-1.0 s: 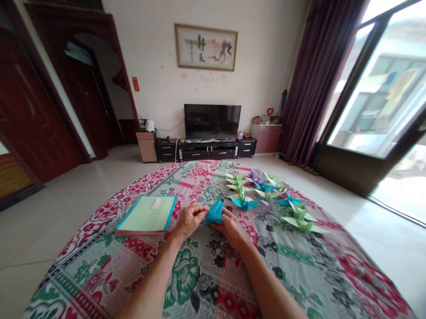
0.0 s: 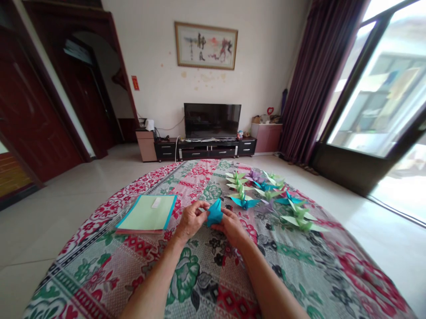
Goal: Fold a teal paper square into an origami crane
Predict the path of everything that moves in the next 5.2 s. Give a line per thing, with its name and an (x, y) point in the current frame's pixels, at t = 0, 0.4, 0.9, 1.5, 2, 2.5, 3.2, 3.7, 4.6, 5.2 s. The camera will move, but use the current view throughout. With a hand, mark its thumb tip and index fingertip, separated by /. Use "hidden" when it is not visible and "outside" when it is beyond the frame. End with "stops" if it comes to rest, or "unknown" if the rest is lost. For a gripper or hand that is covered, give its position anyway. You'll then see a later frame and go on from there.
right hand: (215, 213)/(211, 209) (215, 213)/(212, 209) (215, 213)/(212, 209) (216, 212)/(218, 207) (222, 208)/(214, 210) (215, 214)/(211, 210) (222, 207)/(215, 205) (214, 212)/(216, 207) (211, 218)/(212, 210) (215, 216)/(214, 208)

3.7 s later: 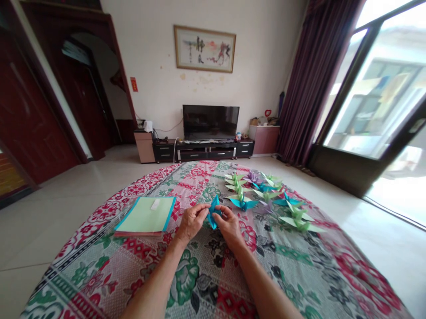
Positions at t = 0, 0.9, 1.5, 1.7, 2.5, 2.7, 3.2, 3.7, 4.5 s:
teal folded origami paper: (213, 213) (210, 217) (210, 218) (210, 219) (200, 210) (200, 210) (210, 208) stops
left hand: (208, 210)/(212, 207) (208, 211)/(211, 214) (209, 213)/(211, 215) (210, 215)/(212, 216) (199, 207)/(199, 212) (199, 205)/(199, 210) (203, 205)/(204, 211) (208, 207)/(208, 213) (205, 207)/(206, 213)
right hand: (213, 213)/(215, 208) (211, 220)/(211, 211) (214, 218)/(213, 210) (213, 219)/(212, 210) (205, 227)/(200, 220) (203, 225)/(203, 216) (205, 216)/(215, 203) (213, 214)/(211, 215) (216, 211)/(217, 210)

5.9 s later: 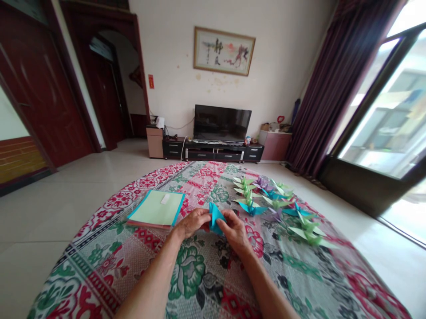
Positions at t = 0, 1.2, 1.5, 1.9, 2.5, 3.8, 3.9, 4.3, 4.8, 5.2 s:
teal folded origami paper: (216, 218) (224, 214) (224, 213) (223, 214) (217, 225) (212, 221) (213, 220) (215, 216) stops
left hand: (215, 218)/(218, 223) (217, 220)/(220, 216) (217, 217)/(219, 215) (218, 216)/(221, 208) (218, 214)/(219, 212) (214, 213)/(212, 218) (215, 218)/(216, 215) (213, 222)/(218, 212) (215, 220)/(221, 213) (212, 214)/(219, 206)
right hand: (219, 220)/(219, 217) (224, 216)/(224, 209) (225, 215)/(224, 211) (223, 216)/(227, 205) (220, 218)/(219, 212) (217, 221)/(217, 214) (218, 220)/(218, 213) (221, 220)/(218, 211) (225, 214)/(221, 217) (221, 218)/(222, 210)

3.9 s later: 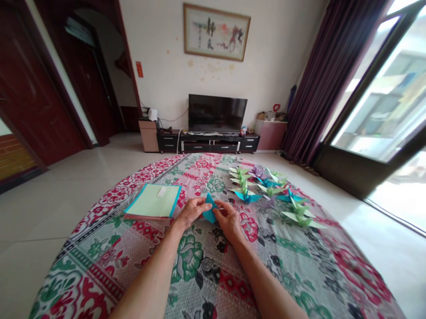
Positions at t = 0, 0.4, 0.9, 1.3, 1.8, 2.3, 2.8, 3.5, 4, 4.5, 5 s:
teal folded origami paper: (210, 210) (211, 206) (214, 205) (213, 207) (214, 208) (216, 208) (215, 209) (217, 211) (221, 204) (217, 203) (213, 202)
left hand: (211, 208)/(212, 205) (210, 211)/(215, 202) (211, 209)/(217, 203) (208, 204)/(215, 197) (214, 206)/(217, 201) (213, 203)/(213, 204) (215, 205)/(212, 207) (217, 208)/(216, 202) (221, 213)/(224, 204) (216, 203)/(215, 211) (214, 202)/(216, 206)
right hand: (214, 210)/(214, 203) (217, 209)/(214, 201) (221, 203)/(217, 207) (217, 208)/(218, 200) (217, 206)/(219, 197) (218, 205)/(217, 200) (217, 205)/(216, 201) (221, 203)/(219, 204) (226, 201)/(224, 199) (224, 202)/(224, 195) (219, 206)/(218, 197)

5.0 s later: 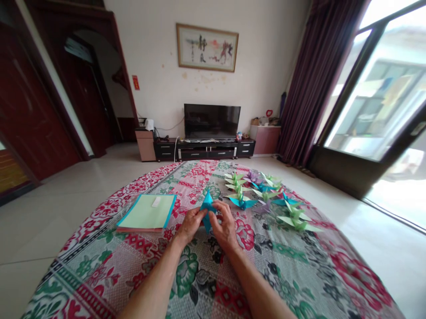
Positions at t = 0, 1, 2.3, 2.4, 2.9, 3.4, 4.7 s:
teal folded origami paper: (208, 210) (210, 215) (214, 215) stops
left hand: (208, 210)/(211, 213) (209, 212)/(214, 214) (211, 213)/(214, 219) (211, 213)/(214, 218) (209, 211)/(209, 218) (209, 212)/(207, 219) (215, 219)/(216, 217)
right hand: (213, 214)/(212, 204) (220, 210)/(215, 204) (215, 209)/(213, 213) (215, 209)/(212, 213) (213, 212)/(211, 210) (213, 214)/(211, 213) (216, 219)/(217, 215)

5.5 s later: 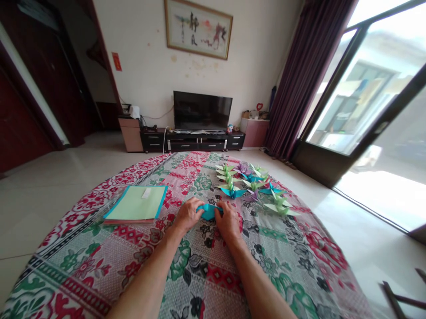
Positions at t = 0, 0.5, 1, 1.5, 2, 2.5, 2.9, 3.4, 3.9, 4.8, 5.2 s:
left hand: (203, 209)/(206, 206) (203, 209)/(204, 215) (204, 215)/(206, 215) (203, 212)/(203, 216) (203, 210)/(201, 215) stops
right hand: (218, 209)/(216, 205) (215, 218)/(208, 216) (212, 218)/(208, 216) (212, 214)/(211, 217) stops

